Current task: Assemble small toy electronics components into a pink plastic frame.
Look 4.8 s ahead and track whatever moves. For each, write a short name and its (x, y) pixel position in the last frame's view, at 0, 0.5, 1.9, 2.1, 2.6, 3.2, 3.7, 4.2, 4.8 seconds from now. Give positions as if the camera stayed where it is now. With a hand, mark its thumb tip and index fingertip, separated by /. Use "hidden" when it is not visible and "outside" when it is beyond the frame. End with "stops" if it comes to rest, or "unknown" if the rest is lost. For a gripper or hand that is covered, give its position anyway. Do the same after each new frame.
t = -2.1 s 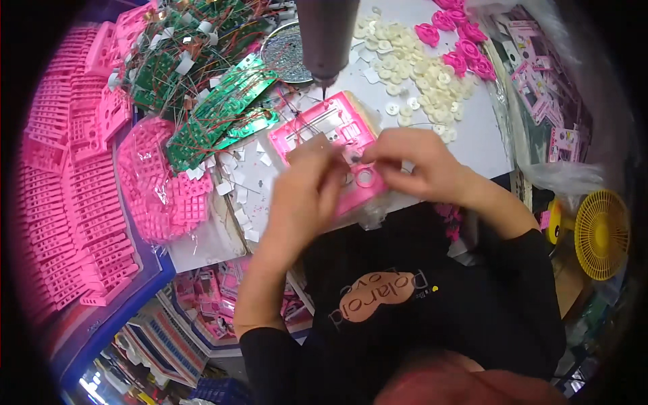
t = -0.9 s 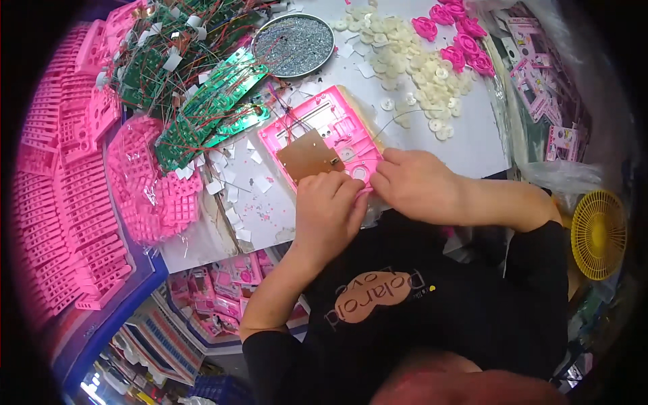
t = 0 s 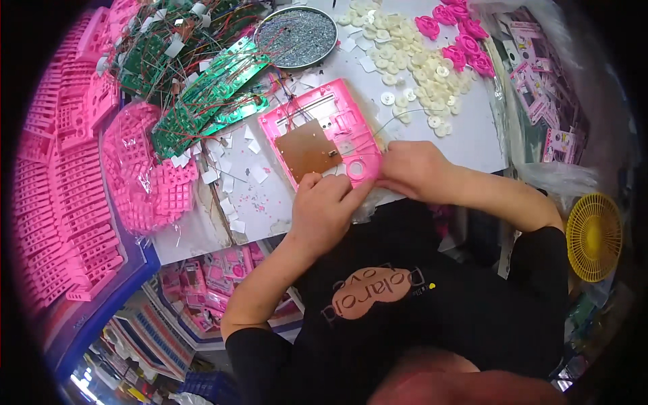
pink plastic toy frame: (321, 138) (323, 138) (319, 145) (313, 149) (313, 149) (319, 149) (319, 148) (318, 147) (330, 147)
brown circuit board with wires: (308, 151) (308, 151) (308, 151) (308, 151) (293, 158) (306, 157) stops
left hand: (353, 199)/(371, 180) (358, 206)/(378, 182) (356, 202)/(377, 182) (309, 133)/(306, 124) (267, 119)/(255, 120) (301, 117)/(300, 104) (302, 115)/(300, 112) (327, 127)/(327, 121) (317, 116)/(312, 111)
right hand: (380, 184)/(387, 176) (396, 198)/(385, 183) (315, 112)/(323, 106) (310, 109)/(319, 103) (310, 173)/(295, 158) (331, 114)/(318, 104) (355, 157)/(351, 147) (350, 153)/(344, 144) (336, 136)/(342, 133)

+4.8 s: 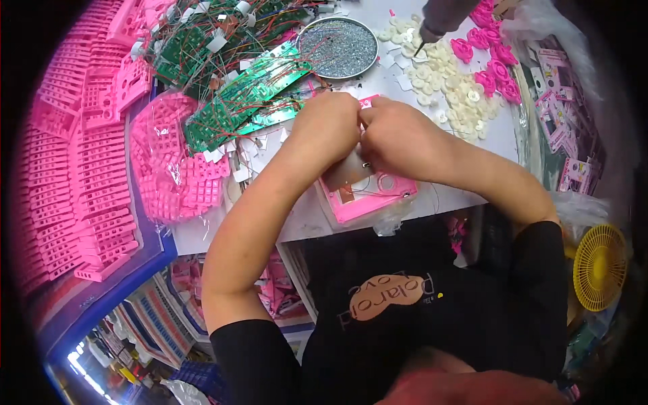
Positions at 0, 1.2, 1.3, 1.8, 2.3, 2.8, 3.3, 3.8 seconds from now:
left hand: (351, 127)/(347, 122) (351, 141)/(358, 132) (351, 140)/(357, 132) (351, 137)/(356, 130) (352, 138)/(356, 130) (350, 136)/(355, 130) (337, 132)/(344, 117) (316, 124)/(307, 119)
right hand: (370, 149)/(375, 147) (376, 143)/(373, 134) (372, 139)/(371, 130) (371, 135)/(371, 127) (375, 140)/(371, 131) (388, 152)/(377, 145) (391, 138)/(377, 131) (325, 121)/(316, 112)

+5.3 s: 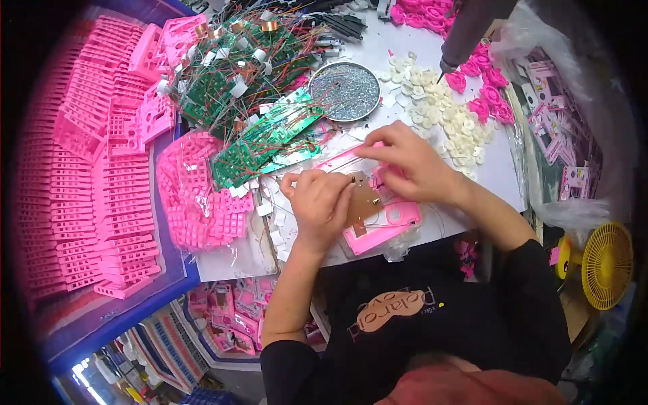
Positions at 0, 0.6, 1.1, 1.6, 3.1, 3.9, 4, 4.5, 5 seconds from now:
black and gray plastic mechanism: hidden (389, 8) (386, 68) (373, 182) (359, 189) (357, 200) (356, 201) (363, 196) (363, 196)
gray electric screwdriver: (469, 28) (469, 28) (469, 28) (469, 28) (469, 28) (469, 28) (469, 28) (442, 30) (418, 33)
left hand: (350, 185)/(348, 182) (342, 190)/(340, 188) (346, 182)/(343, 181) (338, 185)/(335, 182) (338, 185)/(335, 180) (351, 192)/(346, 186) (350, 190)/(345, 186) (347, 103)/(344, 101) (356, 97)/(344, 98)
right hand: (386, 176)/(361, 156) (401, 23)/(393, 13) (396, 20)/(387, 11) (380, 159)/(394, 170) (379, 201)/(360, 172) (380, 207)/(364, 191) (378, 207)/(364, 190) (390, 130)/(376, 94) outside

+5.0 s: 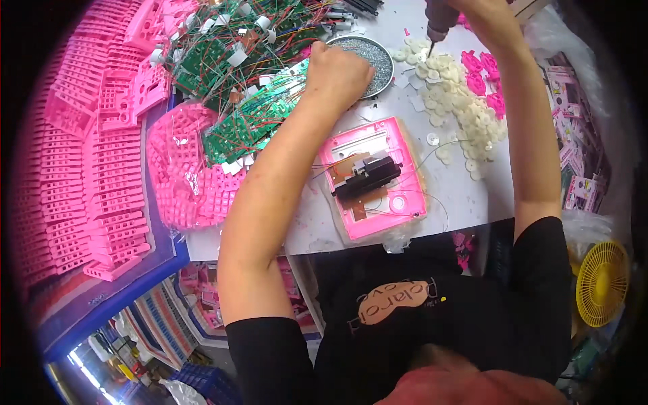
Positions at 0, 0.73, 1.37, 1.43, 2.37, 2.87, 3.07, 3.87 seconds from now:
black and gray plastic mechanism: (367, 179) (373, 174) (362, 185) (361, 185) (358, 170) (355, 145) (353, 146) (357, 140)
gray electric screwdriver: (441, 15) (533, 178) (500, 171) (501, 173) outside outside outside (433, 12)
left hand: (366, 75)/(353, 74) (370, 200)/(369, 194) (360, 198)/(345, 178) (360, 198)/(345, 179) (355, 185)/(334, 160) (360, 186)/(341, 153) (359, 185)/(341, 153) (372, 71)/(364, 69)
right hand: outside (427, 228)/(421, 181) (367, 195)/(370, 165) (367, 194)/(369, 166) (392, 179)/(360, 144) (381, 146)/(375, 121) (383, 148)/(375, 133) (403, 20)/outside

